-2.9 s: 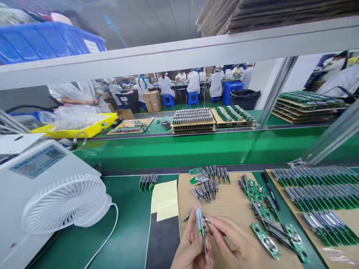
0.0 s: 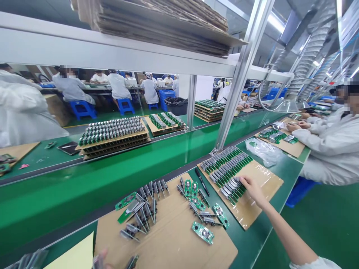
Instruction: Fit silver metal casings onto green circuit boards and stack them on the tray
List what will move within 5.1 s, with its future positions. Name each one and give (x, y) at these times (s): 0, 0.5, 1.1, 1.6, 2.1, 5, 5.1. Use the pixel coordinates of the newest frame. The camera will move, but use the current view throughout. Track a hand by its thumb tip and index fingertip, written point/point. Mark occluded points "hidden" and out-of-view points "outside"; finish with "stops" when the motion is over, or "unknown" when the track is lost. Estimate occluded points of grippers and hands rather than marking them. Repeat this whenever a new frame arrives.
green circuit board with silver display: (239, 185) (237, 194) (237, 194) (237, 194) (237, 194) hidden hidden
green circuit board with silver display: hidden hidden outside outside outside (241, 181) (242, 182)
silver coin cell battery: hidden (210, 190) outside hidden hidden hidden hidden
right hand: (236, 175)/(236, 180) (213, 194)/(209, 193) outside outside outside (237, 174)/(237, 174) (238, 172)/(238, 173)

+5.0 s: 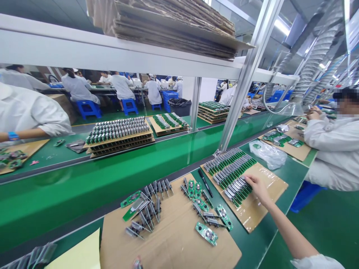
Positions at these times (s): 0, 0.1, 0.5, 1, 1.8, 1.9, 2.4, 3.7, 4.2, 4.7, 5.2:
green circuit board with silver display: (245, 183) (246, 184) (243, 194) (243, 194) (243, 194) (243, 194) (243, 194) hidden hidden hidden hidden
green circuit board with silver display: hidden hidden outside outside outside outside outside (248, 181) (248, 181) hidden hidden
green circuit board with silver display: hidden hidden hidden hidden hidden hidden hidden hidden hidden (145, 255) outside
silver coin cell battery: hidden hidden (208, 195) (157, 261) hidden hidden hidden hidden hidden (238, 177) (153, 257)
right hand: (241, 175)/(240, 175) (242, 174)/(241, 175) (213, 200)/(209, 198) outside outside outside outside (244, 173)/(243, 173) (245, 174)/(243, 173) (239, 177)/(237, 178) (160, 259)/(154, 265)

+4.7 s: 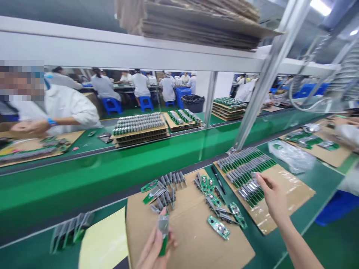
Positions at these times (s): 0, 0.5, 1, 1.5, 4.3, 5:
green circuit board with silver display: (163, 232) (166, 247) (170, 250) (175, 256) (264, 179) hidden
green circuit board with silver display: hidden hidden hidden hidden (155, 209) (152, 242)
silver coin cell battery: (254, 175) (171, 234) hidden hidden hidden (187, 225)
left hand: (161, 230)/(165, 214) (163, 251)/(168, 248) (168, 246)/(165, 220) (182, 250)/(167, 226) (159, 205)/(150, 208) (154, 248)/(158, 233)
right hand: (255, 176)/(252, 176) (177, 237)/(171, 241) (176, 242)/(167, 242) (182, 248)/(169, 246) (263, 172)/(262, 174) (189, 223)/(190, 226)

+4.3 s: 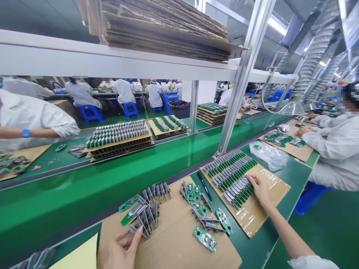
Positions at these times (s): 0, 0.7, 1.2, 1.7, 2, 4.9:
green circuit board with silver display: (136, 231) outside outside outside outside hidden
silver coin cell battery: hidden (168, 248) outside outside hidden hidden
left hand: (140, 225)/(130, 231) outside/(134, 263) outside outside outside (142, 240)/(142, 231)
right hand: (248, 175)/(247, 176) (169, 245)/(172, 247) outside outside outside unknown

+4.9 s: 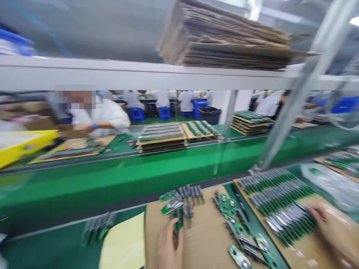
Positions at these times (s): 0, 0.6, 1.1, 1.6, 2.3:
green circuit board with silver display: (178, 221) (175, 236) (161, 242) (168, 248) (162, 260)
silver coin cell battery: hidden hidden (175, 241) (170, 249) (168, 246)
left hand: (178, 230)/(177, 222) (173, 244)/(174, 227) (154, 252)/(156, 230) (170, 250)/(179, 235) outside/(157, 233)

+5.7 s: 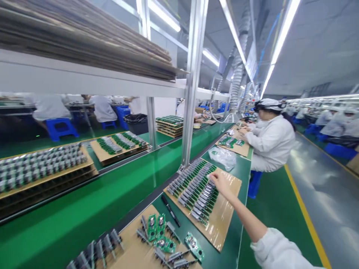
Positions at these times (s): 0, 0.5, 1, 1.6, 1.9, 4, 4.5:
silver coin cell battery: hidden outside hidden hidden hidden hidden (144, 236)
right hand: (205, 173)/(205, 172) outside unknown

